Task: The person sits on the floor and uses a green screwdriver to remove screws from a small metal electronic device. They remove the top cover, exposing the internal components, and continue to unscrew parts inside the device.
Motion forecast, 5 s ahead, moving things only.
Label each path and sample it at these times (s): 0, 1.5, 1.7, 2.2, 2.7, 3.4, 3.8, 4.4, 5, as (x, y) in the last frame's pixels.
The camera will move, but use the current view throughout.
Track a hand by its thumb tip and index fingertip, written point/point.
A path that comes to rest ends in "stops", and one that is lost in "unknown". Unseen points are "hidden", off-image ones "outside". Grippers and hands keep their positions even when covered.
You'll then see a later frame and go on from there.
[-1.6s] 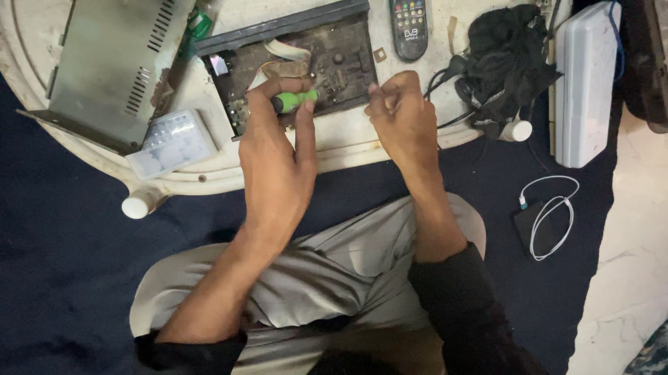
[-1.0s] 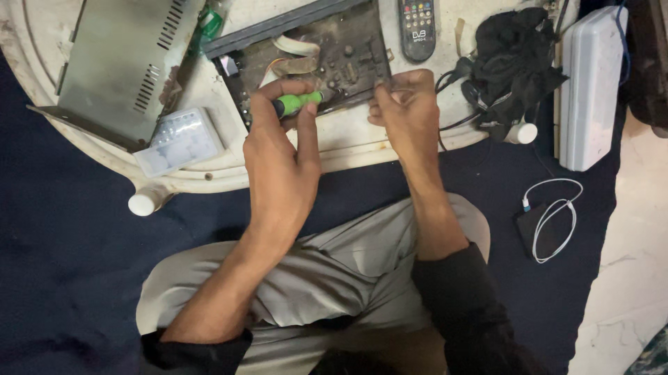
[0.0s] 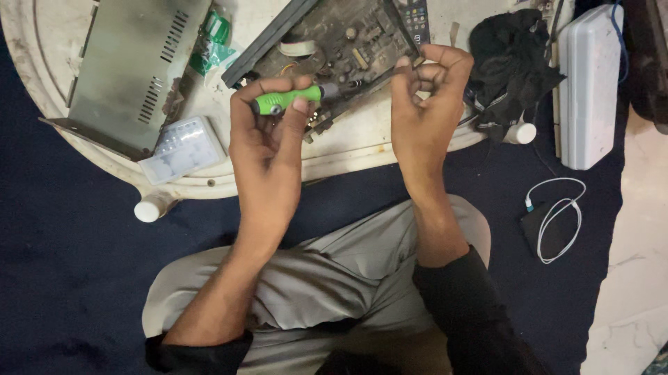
light green screwdriver: (307, 95) (301, 99) (296, 99) (280, 96) (210, 118) (198, 145) (232, 193) (256, 230) (262, 235)
open set-top box chassis with circuit board: (329, 52) (346, 61) (346, 63) (343, 62) (325, 82) (305, 146) (305, 233) (329, 235) (318, 214)
left hand: (299, 104)/(286, 87) (279, 101)/(273, 86) (271, 100)/(268, 82) (246, 92)/(252, 82) (178, 122)/(161, 91) (214, 153)/(149, 115) (273, 180)/(177, 143) (281, 206)/(207, 195) (283, 214)/(220, 188)
right hand: (401, 68)/(426, 54) (396, 85)/(417, 61) (389, 90)/(413, 66) (387, 93)/(416, 66) (386, 92)/(411, 43) (327, 114)/(342, 85) (317, 125)/(324, 102) (321, 126)/(326, 108) (323, 124)/(324, 99)

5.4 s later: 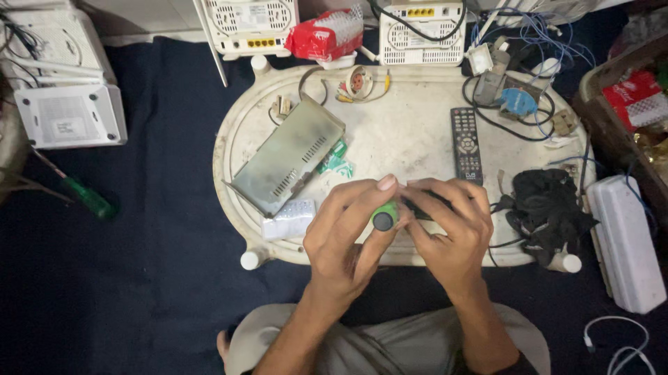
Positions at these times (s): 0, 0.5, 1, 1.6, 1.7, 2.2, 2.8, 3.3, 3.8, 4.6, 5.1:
light green screwdriver: (387, 216) (384, 205) (389, 203) (336, 170) (330, 168) (350, 183) (407, 215) (404, 205) (399, 197) (378, 184) (382, 188)
left hand: (402, 218)/(385, 184) (406, 207)/(378, 176) (420, 202)/(379, 181) (330, 160)/(319, 160) (321, 155)/(314, 155) (377, 183)/(352, 164) (417, 215)/(397, 193) (417, 204)/(395, 180) (414, 200)/(399, 167) (392, 191)/(386, 157) (399, 195)/(383, 171)

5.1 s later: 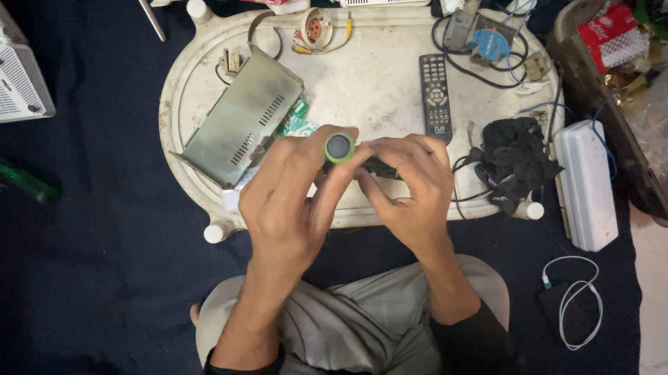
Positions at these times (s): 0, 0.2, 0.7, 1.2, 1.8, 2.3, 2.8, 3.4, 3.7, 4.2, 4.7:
light green screwdriver: (339, 148) (330, 152) (338, 165) (336, 143) (323, 142) (335, 155) (341, 145) (346, 157) (338, 151) (346, 158) (330, 156)
left hand: (360, 155)/(337, 127) (355, 150)/(323, 135) (367, 155)/(335, 147) (353, 156)/(350, 123) (358, 147)/(323, 108) (362, 155)/(329, 136) (356, 153)/(340, 126) (363, 159)/(341, 133) (356, 164)/(326, 116) (359, 163)/(341, 122) (358, 155)/(334, 131)
right hand: (360, 170)/(371, 151) (359, 170)/(367, 151) (358, 170)/(363, 151) (358, 167)/(364, 149) (357, 162)/(361, 149) (356, 167)/(363, 133) (352, 163)/(361, 139) (354, 164)/(364, 136) stops

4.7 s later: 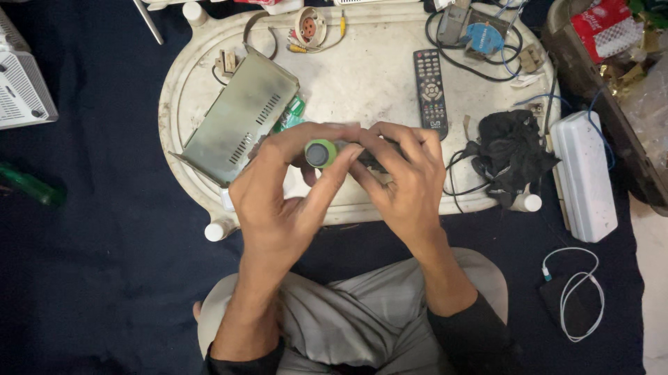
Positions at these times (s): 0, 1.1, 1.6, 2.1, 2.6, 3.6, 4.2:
light green screwdriver: (324, 153) (338, 141) (329, 140) (336, 161) (305, 152) (264, 118) (276, 118)
left hand: (351, 152)/(326, 129) (352, 156)/(326, 126) (343, 155)/(338, 130) (366, 161)/(346, 144) (349, 150)/(321, 134) (272, 108)/(270, 104) (275, 104)/(279, 103)
right hand: (352, 163)/(362, 134) (349, 164)/(361, 133) (350, 163)/(360, 132) (352, 163)/(362, 134) (348, 162)/(357, 134) (345, 167)/(353, 131) (352, 147)/(353, 135)

